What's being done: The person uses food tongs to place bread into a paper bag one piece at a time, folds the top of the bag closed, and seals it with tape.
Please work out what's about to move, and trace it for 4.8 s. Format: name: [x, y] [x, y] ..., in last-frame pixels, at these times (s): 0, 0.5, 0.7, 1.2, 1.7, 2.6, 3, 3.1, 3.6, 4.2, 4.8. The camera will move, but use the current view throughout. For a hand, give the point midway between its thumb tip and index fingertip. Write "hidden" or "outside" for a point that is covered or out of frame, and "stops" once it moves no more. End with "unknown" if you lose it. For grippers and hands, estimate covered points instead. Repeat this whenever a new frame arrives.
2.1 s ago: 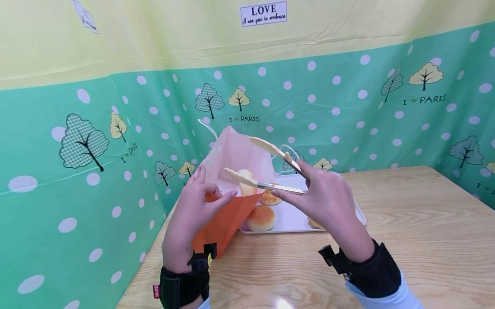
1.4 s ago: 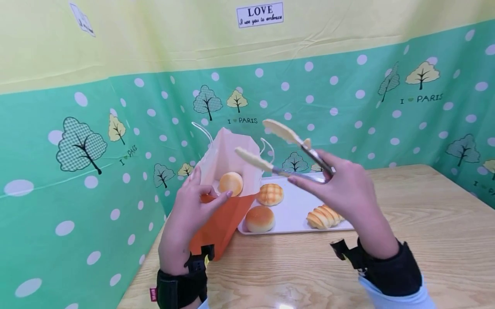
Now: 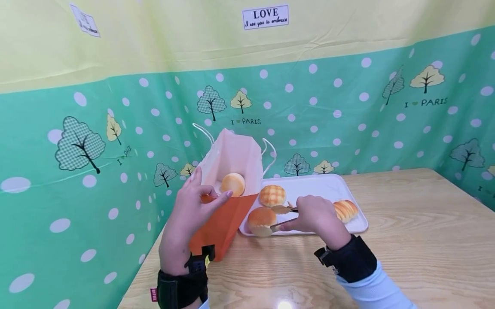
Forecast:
food tongs with cream tips: [285, 218] [295, 202] [304, 185] [334, 141] [317, 141] [273, 175] [274, 177] [274, 178] [283, 164] [309, 173] [296, 201]
smooth round bun: [261, 221] [270, 201] [279, 180] [302, 111] [282, 109] [238, 161] [239, 162] [238, 163] [230, 188] stops
right hand: [288, 227] [302, 212] [313, 195] [348, 149] [332, 152] [282, 181] [283, 183] [282, 184] [295, 174] [313, 187] [303, 212]

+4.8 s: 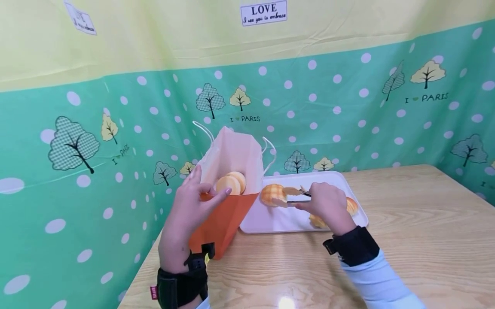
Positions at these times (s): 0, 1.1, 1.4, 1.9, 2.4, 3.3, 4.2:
food tongs with cream tips: [295, 197] [297, 196] [304, 184] [330, 154] [333, 143] [283, 166] [275, 177]
checkered round bun: [273, 195] [274, 194] [279, 177] [298, 134] [296, 115] [237, 143] [234, 162]
right hand: [302, 208] [306, 206] [311, 192] [341, 158] [350, 149] [295, 174] [288, 189]

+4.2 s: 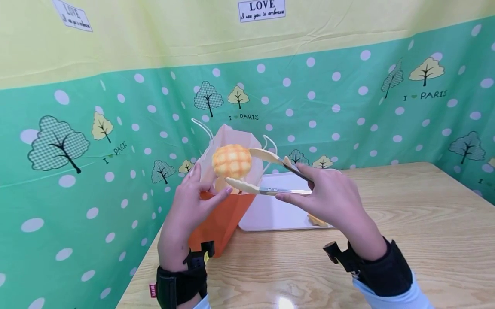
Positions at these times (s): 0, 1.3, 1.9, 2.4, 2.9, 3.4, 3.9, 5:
food tongs with cream tips: [272, 176] [361, 212] [324, 202] [343, 209] [330, 201] [329, 195] [327, 155] [279, 166]
checkered round bun: [231, 161] [228, 184] stops
long ridged bread roll: [318, 220] [318, 220] [313, 201] [311, 202] [304, 199] [300, 191] [292, 133] [232, 140]
right hand: [286, 188] [383, 221] [338, 210] [360, 212] [342, 209] [338, 200] [338, 160] [290, 171]

